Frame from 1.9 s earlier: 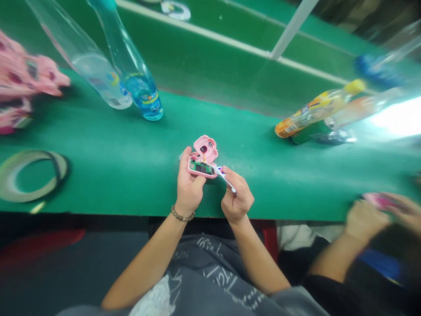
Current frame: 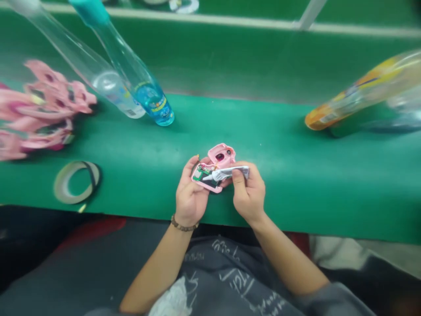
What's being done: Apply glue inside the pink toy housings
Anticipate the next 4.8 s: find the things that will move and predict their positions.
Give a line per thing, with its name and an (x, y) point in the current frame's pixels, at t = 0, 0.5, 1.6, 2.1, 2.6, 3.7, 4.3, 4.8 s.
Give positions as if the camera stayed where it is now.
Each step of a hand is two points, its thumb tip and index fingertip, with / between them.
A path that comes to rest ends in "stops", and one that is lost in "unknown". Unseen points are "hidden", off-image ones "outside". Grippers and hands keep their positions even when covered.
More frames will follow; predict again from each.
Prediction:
white glue tube: (228, 173) (226, 172) (245, 183) (238, 183) (233, 185) (255, 154) (361, 175) (289, 198)
pink toy camera housing: (213, 169) (216, 165) (216, 167) (216, 168) (215, 169) (224, 166) (321, 176) (317, 192)
left hand: (205, 183)/(198, 158) (200, 176)/(201, 157) (201, 178)/(200, 157) (205, 177)/(200, 158) (205, 182)/(200, 158) (212, 166)/(206, 148) (318, 169)/(305, 154) (107, 131)/(93, 111)
right hand: (232, 173)/(231, 168) (231, 173)/(225, 169) (251, 185)/(248, 180) (244, 185)/(237, 180) (237, 187)/(228, 182) (266, 148)/(263, 149) (360, 174)/(370, 177) (282, 195)/(283, 192)

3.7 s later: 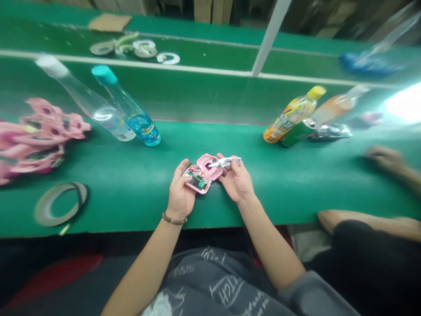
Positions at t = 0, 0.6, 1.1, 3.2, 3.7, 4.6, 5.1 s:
white glue tube: (226, 162) (302, 172) (248, 190) (46, 115) (60, 132) (205, 162) (220, 163)
pink toy camera housing: (203, 174) (278, 176) (263, 183) hidden hidden hidden hidden
pink toy camera housing: hidden hidden hidden (24, 125) (35, 162) (191, 183) (195, 179)
left hand: (193, 174)/(188, 161) (273, 171)/(266, 161) (105, 153)/(94, 138) (21, 104)/(15, 108) (21, 155)/(44, 145) (184, 175)/(191, 170) (187, 170)/(190, 171)
right hand: (232, 157)/(231, 159) (302, 171)/(307, 172) (243, 189)/(244, 187) (58, 111)/(60, 112) (81, 127)/(73, 128) (212, 156)/(213, 158) (226, 162)/(224, 160)

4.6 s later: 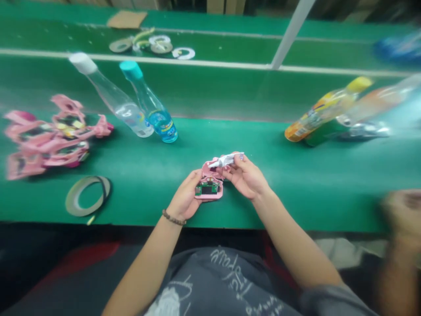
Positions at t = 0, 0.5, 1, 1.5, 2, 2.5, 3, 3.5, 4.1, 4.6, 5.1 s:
white glue tube: (226, 160) (242, 162) (239, 161) (235, 162) (249, 161) (249, 163) (242, 164) (246, 163) (240, 165) (233, 189) (223, 200)
right hand: (234, 153)/(234, 156) (249, 161)/(246, 159) (246, 161)/(241, 158) (242, 164)/(237, 161) (257, 164)/(253, 158) (257, 164)/(254, 160) (248, 166)/(243, 160) (253, 166)/(249, 160) (245, 166)/(245, 162) (238, 193)/(239, 184) (230, 207)/(223, 199)

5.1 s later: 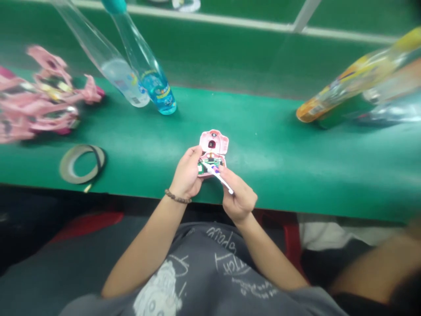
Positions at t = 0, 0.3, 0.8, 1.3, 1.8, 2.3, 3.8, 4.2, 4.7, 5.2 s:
white glue tube: (219, 176) (217, 177) (216, 178) (233, 175) (232, 178) (231, 178) (241, 176) (232, 178) (225, 175) (219, 181)
pink toy camera housing: (212, 154) (214, 155) (213, 155) (210, 156) (211, 158) (212, 159) (210, 162) (210, 157) (207, 154) (205, 154)
right hand: (226, 184)/(219, 174) (225, 186)/(219, 177) (224, 186)/(217, 179) (239, 182)/(236, 175) (238, 185)/(231, 177) (238, 185)/(231, 178) (246, 181)/(245, 175) (236, 182)/(233, 175) (232, 178)/(225, 171) (228, 185)/(217, 178)

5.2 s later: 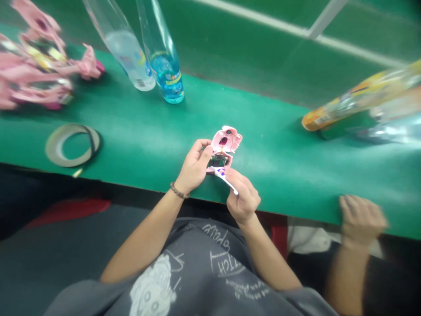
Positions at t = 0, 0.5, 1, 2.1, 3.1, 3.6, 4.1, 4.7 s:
white glue tube: (225, 179) (244, 178) (237, 179) (242, 174) (202, 140) (177, 120) (55, 56) (194, 145)
pink toy camera housing: (222, 150) (221, 151) (220, 151) (213, 153) (297, 179) (299, 157) hidden hidden
pink toy camera housing: (89, 64) (89, 64) (89, 64) (89, 64) (89, 64) (89, 64) (71, 63) (167, 139)
left hand: (214, 146)/(213, 146) (212, 146)/(212, 145) (213, 145)/(213, 145) (210, 145)/(211, 145) (275, 157)/(267, 149) (61, 76)/(60, 38) (74, 67)/(72, 55) (168, 148)/(164, 125)
right hand: (233, 184)/(225, 177) (249, 183)/(247, 176) (243, 184)/(238, 176) (251, 179)/(243, 171) unknown

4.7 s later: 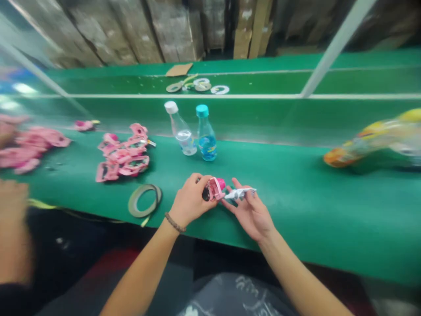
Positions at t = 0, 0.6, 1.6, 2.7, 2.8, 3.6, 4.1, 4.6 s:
white glue tube: (239, 193) (283, 190) (271, 189) (272, 182) (274, 183) (276, 191) (271, 193) (294, 200)
pink toy camera housing: (214, 188) (254, 200) (244, 198) (247, 190) (248, 192) (250, 196) stops
left hand: (216, 195)/(212, 178) (259, 216)/(245, 179) (232, 192)/(229, 189) unknown
right hand: (247, 189)/(244, 188) (292, 186)/(289, 186) (281, 188)/(278, 188) (277, 181)/(275, 180) (280, 183)/(276, 182) (284, 195)/(279, 189) (278, 199)/(271, 192) (304, 206)/(301, 200)

